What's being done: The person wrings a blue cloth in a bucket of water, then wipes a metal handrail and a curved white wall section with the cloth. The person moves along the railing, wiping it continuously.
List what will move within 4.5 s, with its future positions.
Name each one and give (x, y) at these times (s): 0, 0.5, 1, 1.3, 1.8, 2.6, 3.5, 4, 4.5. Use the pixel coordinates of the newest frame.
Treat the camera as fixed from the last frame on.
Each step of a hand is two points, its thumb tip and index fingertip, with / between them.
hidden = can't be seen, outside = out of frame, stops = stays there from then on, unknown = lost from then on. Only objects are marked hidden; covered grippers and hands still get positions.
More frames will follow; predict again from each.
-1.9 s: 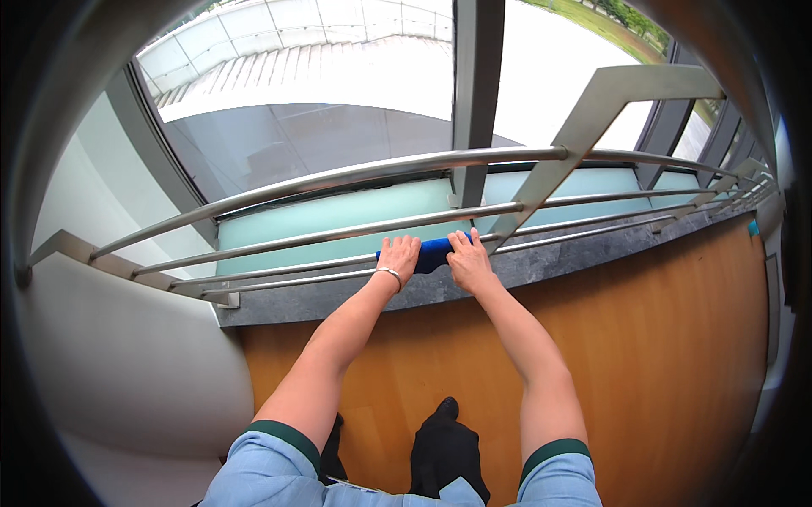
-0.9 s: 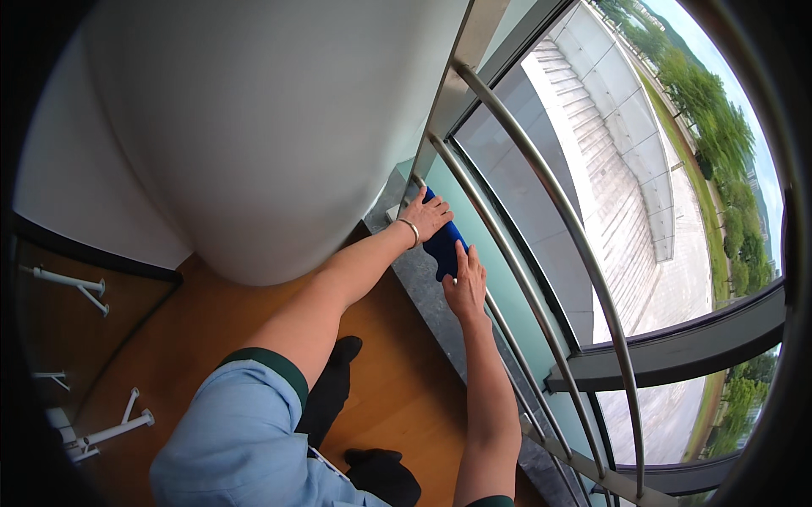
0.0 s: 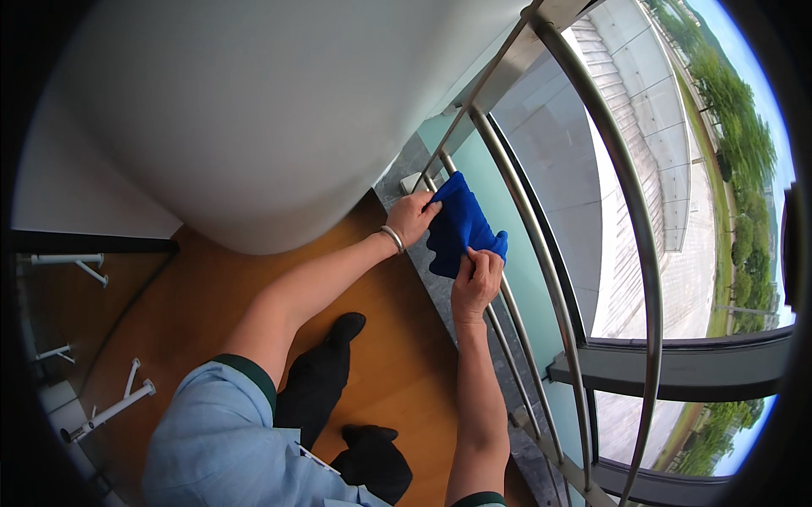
blue cloth: (462, 228) (442, 311) (447, 249) (439, 216) (443, 233) (517, 384) (497, 397) (536, 480) (633, 501)
left hand: (438, 206)/(435, 203) (470, 276)/(471, 282) (443, 232)/(451, 229) (433, 201)/(428, 189) (438, 217)/(451, 209) (502, 384)/(524, 375) (490, 400)/(509, 391) (535, 479)/(551, 479) (651, 486)/(653, 482)
right hand: (465, 256)/(468, 254) (459, 316)/(456, 313) (455, 269)/(462, 263) (437, 239)/(455, 222) (452, 246)/(469, 231) (521, 396)/(531, 387) (498, 401)/(506, 396) (524, 480)/(535, 482) outside

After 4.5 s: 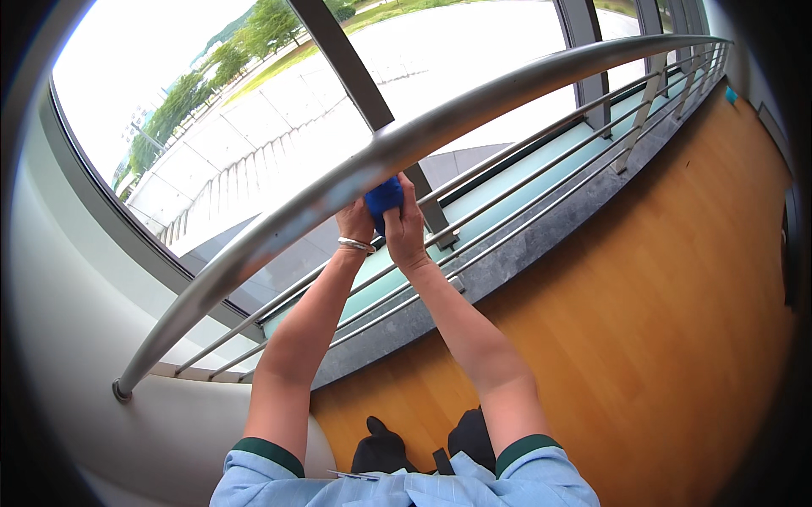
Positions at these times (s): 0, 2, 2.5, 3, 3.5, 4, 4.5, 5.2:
blue cloth: (383, 199) (396, 214) (432, 219) (409, 269) (411, 276) (419, 210) (424, 249) (446, 246)
left hand: (364, 183)/(365, 178) (396, 259)/(394, 266) (415, 256)/(386, 233) (396, 276)/(405, 275) (397, 296)/(402, 299) (410, 243)/(417, 247) (394, 239)/(407, 238) (423, 256)/(421, 250)
right hand: (390, 201)/(394, 170) (412, 219)/(402, 193) (438, 196)/(427, 183) (422, 264)/(420, 245) (420, 284)/(422, 270) (424, 211)/(413, 180) (443, 220)/(454, 216) (469, 215)/(468, 221)

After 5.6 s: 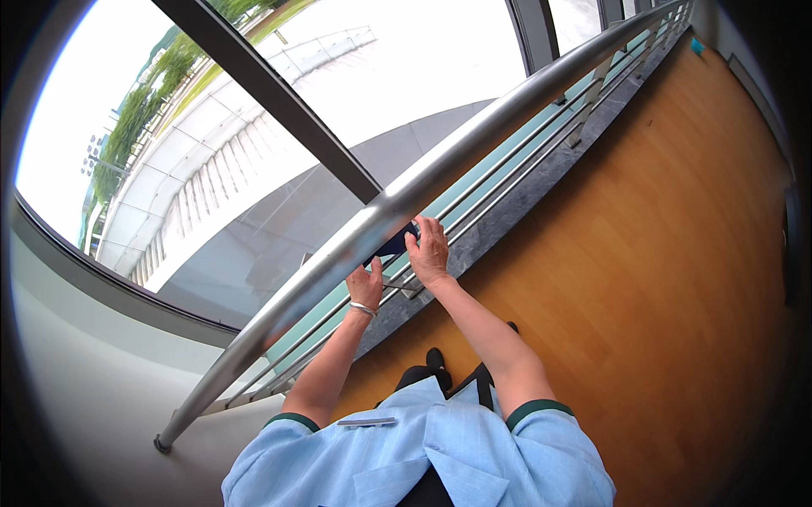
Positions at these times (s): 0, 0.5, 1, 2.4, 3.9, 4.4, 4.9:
blue cloth: (395, 243) (405, 265) (404, 272) (409, 254) (486, 182) hidden hidden
left hand: (375, 260)/(362, 242) (366, 270)/(375, 263) (356, 261)/(378, 246) (396, 257)/(382, 230) (479, 164)/(468, 153) (503, 157)/(497, 153) (560, 101)/(551, 95)
right hand: (409, 236)/(415, 216) (395, 230)/(395, 229) (401, 237)/(403, 234) (394, 238)/(382, 221) (477, 162)/(469, 152) (511, 134)/(503, 131) (562, 93)/(555, 87)

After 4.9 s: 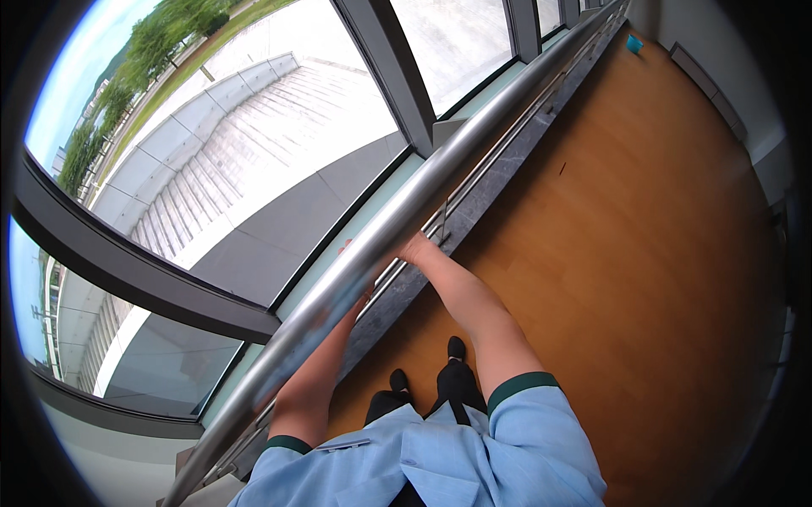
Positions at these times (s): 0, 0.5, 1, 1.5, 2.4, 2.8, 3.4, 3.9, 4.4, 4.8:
blue cloth: hidden hidden (415, 233) (408, 301) (418, 255) (420, 252) (369, 296) (330, 329) (303, 358) (283, 379)
left hand: (370, 245)/(362, 233) (409, 208)/(405, 188) (398, 233)/(393, 199) (383, 295)/(408, 292) (396, 273)/(370, 257) (417, 242)/(407, 217) (391, 260)/(386, 241) (329, 333)/(316, 317) (256, 405)/(242, 398) (241, 424)/(231, 419)
right hand: (375, 230)/(370, 217) (440, 204)/(451, 185) (411, 208)/(411, 205) (418, 292)/(402, 292) (436, 224)/(440, 219) (420, 233)/(416, 213) (397, 247)/(395, 227) (336, 333)/(328, 314) (282, 401)/(266, 389) (256, 420)/(241, 410)

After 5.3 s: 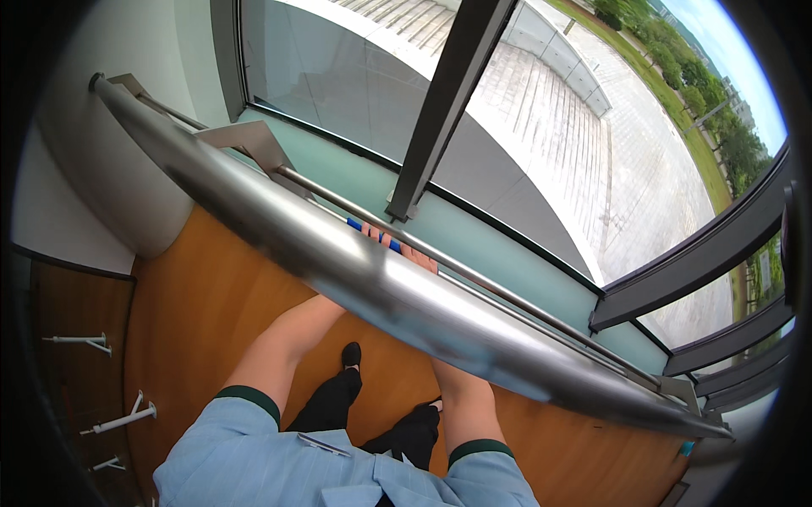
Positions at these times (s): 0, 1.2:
blue cloth: (384, 240) (559, 332)
left hand: (380, 263)/(385, 233) (541, 337)/(559, 316)
right hand: (394, 261)/(403, 237) (561, 341)/(574, 339)

